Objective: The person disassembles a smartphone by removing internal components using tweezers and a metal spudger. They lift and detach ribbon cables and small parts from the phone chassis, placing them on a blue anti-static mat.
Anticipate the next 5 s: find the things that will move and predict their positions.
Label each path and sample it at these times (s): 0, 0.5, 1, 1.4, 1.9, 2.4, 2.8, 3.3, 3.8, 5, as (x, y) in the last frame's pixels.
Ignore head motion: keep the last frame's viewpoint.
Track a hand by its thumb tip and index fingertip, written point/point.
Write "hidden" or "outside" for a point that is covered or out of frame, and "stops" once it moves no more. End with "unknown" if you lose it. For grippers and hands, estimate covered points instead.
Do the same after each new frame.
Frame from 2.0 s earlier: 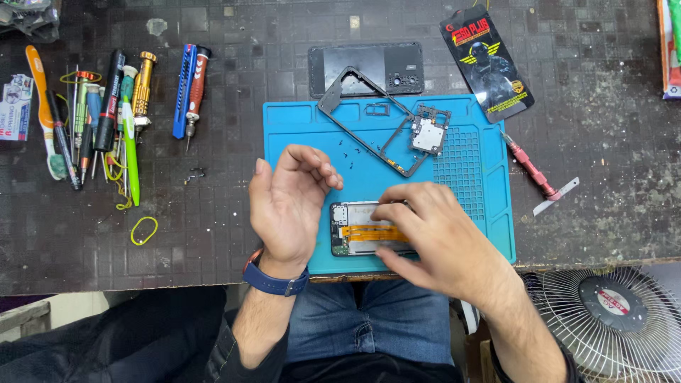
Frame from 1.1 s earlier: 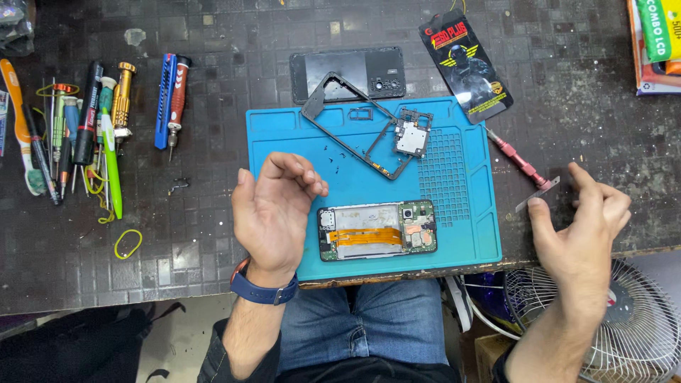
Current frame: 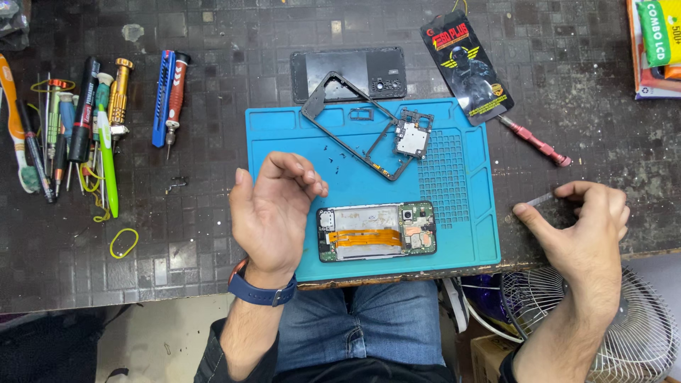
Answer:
flat metal spudger blade: (539, 199) (535, 193) (528, 201) (527, 197) (432, 218) (334, 240) (331, 239) (330, 243) hidden hidden
left hand: (238, 170)/(295, 177) (235, 170)/(292, 178) (236, 169)/(294, 177) (238, 169)/(295, 177) (242, 171)/(296, 178) (239, 171)/(293, 178) (246, 171)/(293, 177) (313, 228)/(313, 211) (317, 238)/(315, 220) (316, 239)/(316, 221)
right hand: (515, 214)/(564, 198) (543, 202)/(558, 199) (543, 205)/(552, 205) (541, 211)/(556, 210) (500, 237)/(499, 232) (357, 253)/(351, 235) (360, 248)/(351, 235) (349, 258)/(348, 241) (362, 265)/(350, 237) (354, 252)/(347, 233)

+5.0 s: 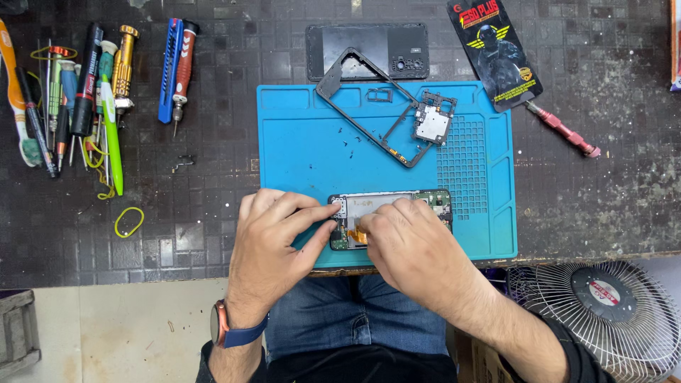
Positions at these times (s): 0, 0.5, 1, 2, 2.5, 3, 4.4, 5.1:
flat metal spudger blade: hidden hidden (355, 259) hidden hidden (570, 254) (680, 210) (490, 19)
phone motherboard with antenna wire: (437, 206) (437, 206) (437, 206) (437, 206) (437, 206) (437, 206) (467, 195) (368, 111)
left hand: (331, 227)/(332, 209) (332, 227)/(333, 209) (331, 226)/(332, 207) (332, 225)/(333, 208) (332, 227)/(333, 208) (333, 227)/(333, 208) (418, 264)/(409, 239) (405, 265)/(400, 250)
right hand: (370, 242)/(366, 223) (376, 240)/(370, 220) (361, 253)/(346, 232) (428, 248)/(422, 238) (466, 239)/(476, 237) (533, 228)/(546, 230) (598, 180)/(608, 186) (461, 23)/(464, 28)

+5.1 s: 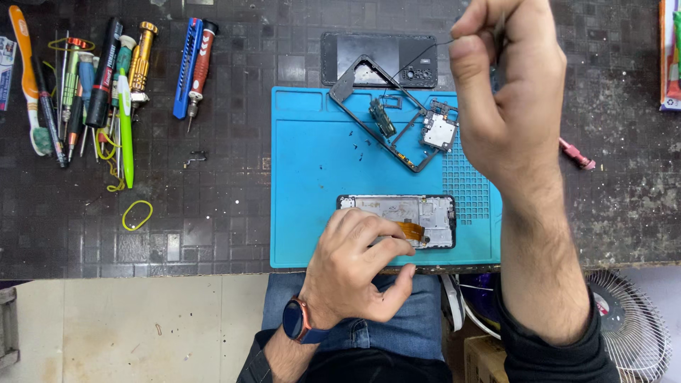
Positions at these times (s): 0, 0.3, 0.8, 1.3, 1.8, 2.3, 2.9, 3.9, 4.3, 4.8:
opened smartphone chassis with orange ribbon cable: (397, 219) (397, 219) (397, 219) (397, 219) (397, 219) (410, 221) (410, 222) (410, 221) (420, 222) (422, 221)
flat metal spudger blade: (498, 37) (470, 27) (448, 56) (466, 84) (513, 149) (515, 149) (515, 149) (515, 149) (515, 149) (500, 145)
phone motherboard with antenna wire: (382, 117) (366, 132) (368, 138) stops
left hand: (406, 268)/(401, 254) (404, 266)/(399, 254) (401, 264)/(398, 254) (399, 266)/(398, 256) (400, 262)/(399, 231) (407, 260)/(412, 223) (408, 258)/(412, 230) (409, 256)/(408, 228) (408, 257)/(408, 226) (405, 255)/(401, 236)
right hand: (468, 39)/(471, 45) (442, 25)/(445, 28) (422, 55)/(431, 57) (443, 93)/(458, 70) (500, 170)/(520, 146) (425, 260)/(432, 237) (423, 257)/(422, 231) (422, 256)/(422, 231) (507, 196)/(511, 174) (511, 157)/(522, 155)

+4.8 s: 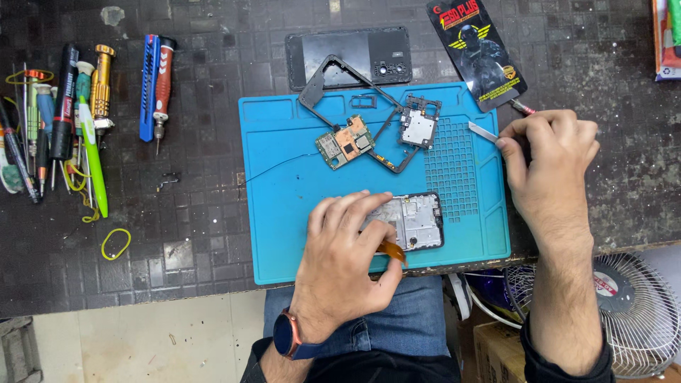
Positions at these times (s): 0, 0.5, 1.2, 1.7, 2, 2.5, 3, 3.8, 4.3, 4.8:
opened smartphone chassis with orange ribbon cable: (404, 222) (405, 222) (402, 223) (399, 225) (398, 226) (397, 229) (401, 238) (386, 229) (387, 229) (388, 234)
flat metal spudger blade: (485, 133) (466, 194) (424, 220) (416, 219) (412, 223) (403, 225) (403, 223) (403, 218) (396, 208) (397, 208)
left hand: (392, 257)/(385, 239) (392, 257)/(383, 246) (392, 259)/(382, 248) (393, 256)/(379, 252) (393, 256)/(378, 251) (394, 256)/(378, 248) (386, 260)/(383, 232) (395, 254)/(370, 207) (395, 256)/(376, 210) (394, 257)/(384, 230)
right hand: (499, 143)/(511, 141) (487, 203)/(499, 196) (439, 202)/(440, 169) (425, 205)/(416, 195) (419, 215)/(410, 207) (414, 221)/(406, 219) (398, 227)/(394, 228) (405, 224)/(397, 212) (401, 217)/(402, 208) (404, 217)/(402, 209)

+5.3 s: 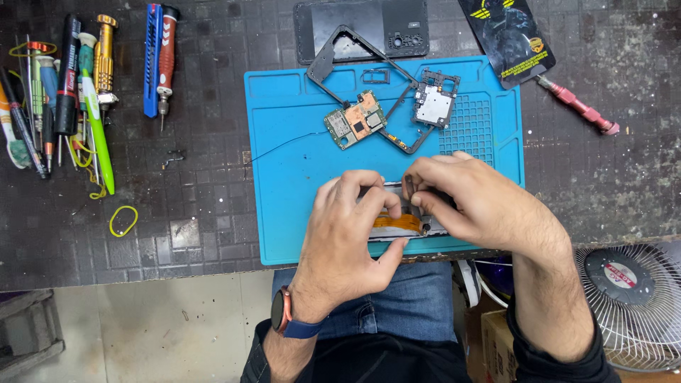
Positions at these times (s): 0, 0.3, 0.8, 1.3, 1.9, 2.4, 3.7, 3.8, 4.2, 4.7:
opened smartphone chassis with orange ribbon cable: (398, 219) (396, 219) (394, 217) (398, 220) (410, 204) (385, 211) stops
flat metal spudger blade: (410, 191) (406, 191) (403, 193) (403, 193) (568, 95) (538, 99) stops
metal tweezers: hidden hidden hidden hidden hidden hidden (1, 144) outside outside (366, 274)
left hand: (401, 241)/(391, 210) (400, 240)/(389, 212) (401, 242)/(388, 212) (403, 244)/(388, 212) (407, 240)/(395, 212) (329, 196)/(308, 190) outside outside outside/(16, 256) (289, 293)/(280, 300)
right hand: (417, 202)/(411, 190) (418, 202)/(408, 184) (414, 203)/(403, 184) (414, 201)/(406, 191) (570, 95)/(580, 73) (592, 118)/(600, 115) (570, 122)/(576, 119) (568, 124)/(572, 121) (576, 129)/(581, 129) (473, 291)/(458, 219)

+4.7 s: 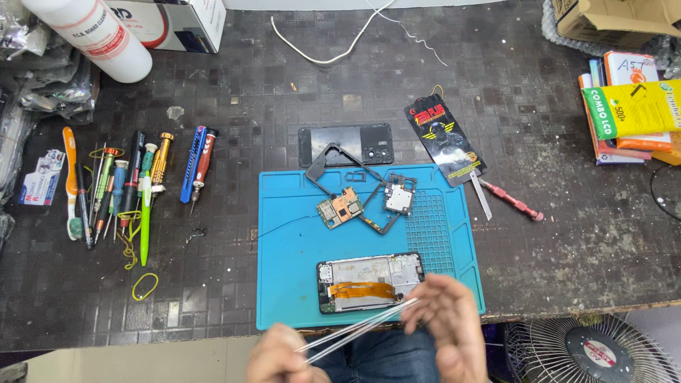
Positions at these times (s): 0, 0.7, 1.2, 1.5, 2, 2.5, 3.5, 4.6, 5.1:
opened smartphone chassis with orange ribbon cable: (370, 283) (387, 279) (392, 286) (389, 273) (392, 302) (405, 271) (396, 266) (384, 272) (389, 271)
metal tweezers: (356, 330) (486, 332) (473, 319) (479, 310) (448, 339) (417, 253) (399, 281) (389, 255) (393, 257)
left hand: (287, 347)/(279, 353) (390, 320)/(372, 259) (384, 316)/(373, 259) (389, 297)/(371, 246) (422, 316)/(377, 264) (372, 330)/(342, 260) (366, 313)/(353, 243) (367, 313)/(354, 248) (366, 311)/(355, 248)
right hand: (451, 344)/(436, 283) (492, 347)/(504, 345) (466, 344)/(475, 337) (476, 338)/(481, 322) (421, 331)/(421, 310) (426, 260)/(419, 252) (411, 297)/(408, 276) (409, 262)/(400, 247) (408, 263)/(401, 249)

